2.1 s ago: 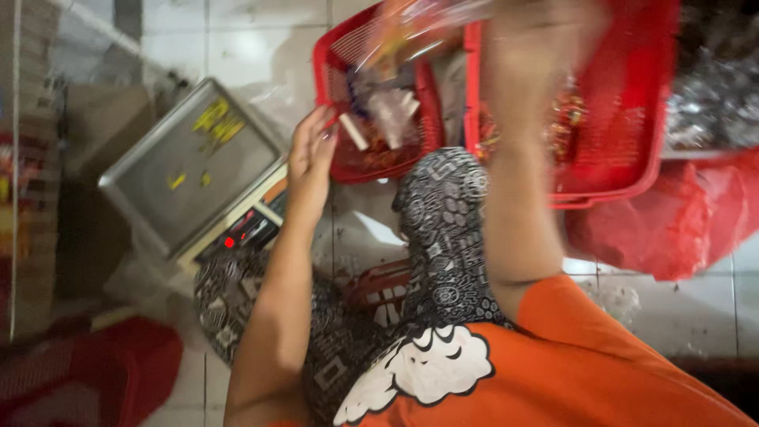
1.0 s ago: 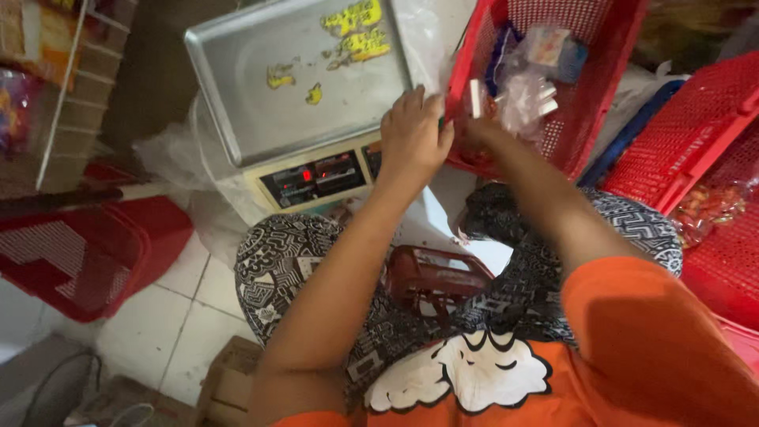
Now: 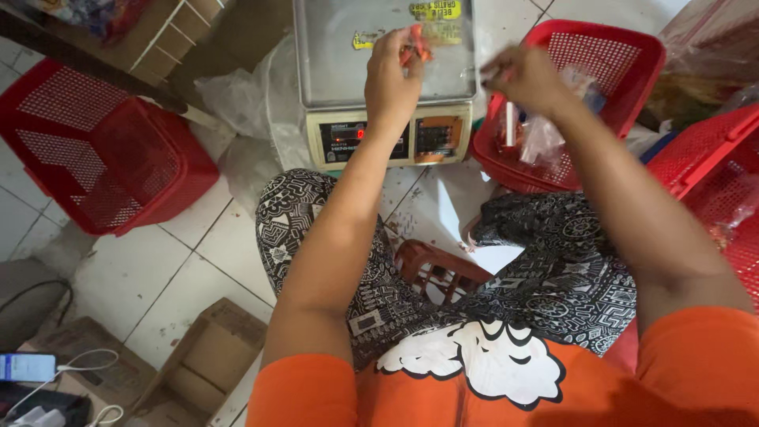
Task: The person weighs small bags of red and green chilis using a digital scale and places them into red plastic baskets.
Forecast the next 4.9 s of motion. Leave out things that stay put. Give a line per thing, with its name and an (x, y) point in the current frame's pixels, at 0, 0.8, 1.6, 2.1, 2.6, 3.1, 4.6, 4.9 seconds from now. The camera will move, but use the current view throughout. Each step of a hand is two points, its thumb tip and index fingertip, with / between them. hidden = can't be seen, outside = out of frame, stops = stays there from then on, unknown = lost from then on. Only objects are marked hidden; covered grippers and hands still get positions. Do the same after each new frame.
small clear bag of chilis: (415, 47) (413, 45) (470, 134) (426, 150) (455, 137) outside (498, 103) (488, 102)
left hand: (416, 56)/(409, 32) (424, 72)/(416, 54) (493, 102)/(485, 102) (470, 131)/(474, 126) (472, 112)/(459, 110) (480, 35)/(482, 32) (504, 84)/(504, 66) (497, 71)/(491, 69)
right hand: (486, 86)/(485, 73) (451, 98)/(487, 31) (548, 22)/(542, 37) (495, 128)/(485, 100) (511, 65)/(509, 87) (492, 84)/(488, 73) (504, 78)/(507, 76) (504, 80)/(505, 79)

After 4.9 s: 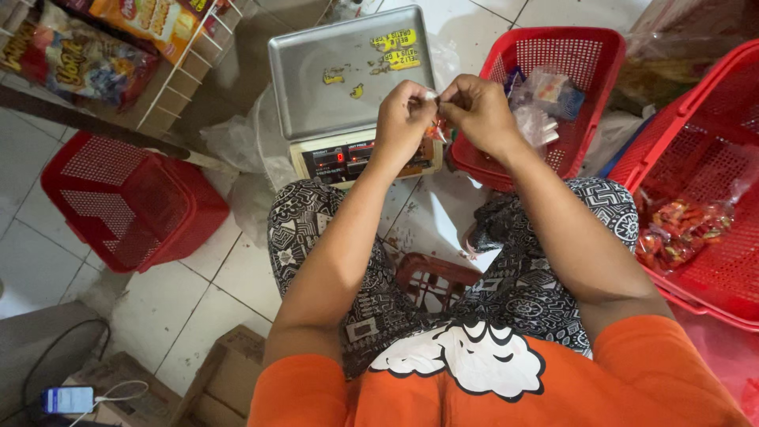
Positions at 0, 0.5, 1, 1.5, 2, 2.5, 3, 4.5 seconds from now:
small clear bag of chilis: (435, 127) (436, 131) (446, 134) (447, 128) (448, 125) (438, 123) (446, 138) hidden
left hand: (434, 100)/(428, 99) (428, 98)/(427, 94) (437, 110)/(438, 97) (437, 97)/(441, 80) (430, 92)/(434, 90) (425, 96)/(430, 88) (446, 96)/(448, 80) (462, 111)/(457, 86)
right hand: (443, 107)/(444, 106) (445, 109)/(440, 96) (447, 102)/(446, 86) (450, 90)/(460, 87) (450, 99)/(446, 88) (434, 98)/(439, 86) (446, 76)/(447, 78) (488, 147)/(482, 134)

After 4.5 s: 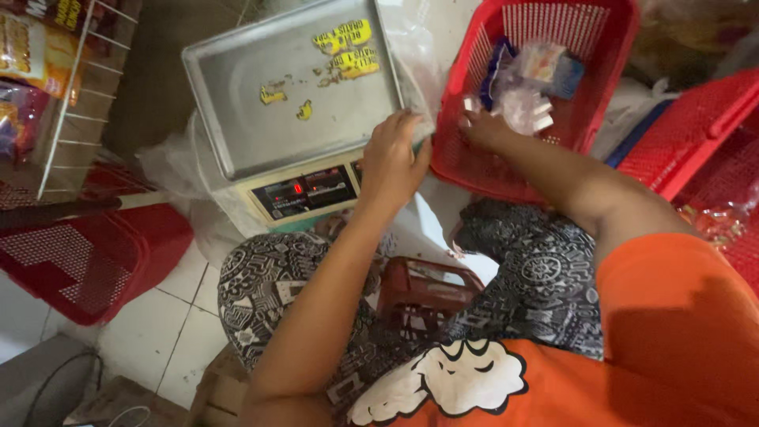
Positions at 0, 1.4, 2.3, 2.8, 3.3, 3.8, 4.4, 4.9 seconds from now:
small clear bag of chilis: hidden (332, 86) (342, 122) (375, 125) (407, 162) (430, 187) (383, 211) (373, 210)
left hand: (428, 143)/(419, 114) (368, 131)/(326, 97) (354, 144)/(343, 133) (410, 151)/(383, 100) (394, 127)/(405, 119) (451, 162)/(451, 147) (405, 159)/(410, 156) (408, 185)/(402, 180)
right hand: (466, 142)/(458, 126) (434, 64)/(419, 51) (426, 118)/(441, 75) (391, 126)/(393, 121) (422, 124)/(424, 98) (483, 73)/(479, 66) (415, 199)/(374, 172) (443, 171)/(436, 177)

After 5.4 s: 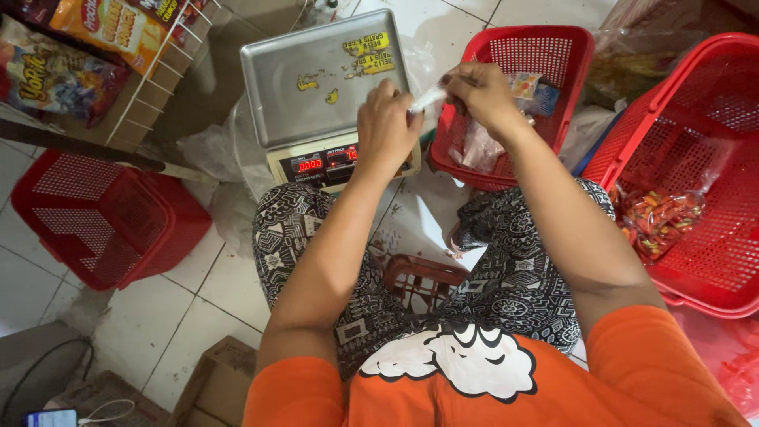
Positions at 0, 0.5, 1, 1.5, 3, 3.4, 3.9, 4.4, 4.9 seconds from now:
small clear bag of chilis: (409, 145) (467, 79) (428, 135) (413, 129) (417, 124) (425, 123) (428, 137) (437, 131) (419, 135)
left hand: (416, 117)/(408, 108) (409, 96)/(413, 88) (407, 103)/(408, 94) (406, 95)/(403, 92) (404, 105)/(404, 97) (413, 108)/(416, 97) (412, 102)/(417, 85) (410, 99)/(413, 101) (413, 101)/(407, 99)
right hand: (446, 83)/(443, 88) (432, 110)/(426, 100) (429, 98)/(428, 94) (421, 110)/(422, 100) (427, 106)/(415, 96) (426, 104)/(425, 89) (426, 94)/(433, 92) (425, 106)/(422, 95) (419, 109)/(417, 97)

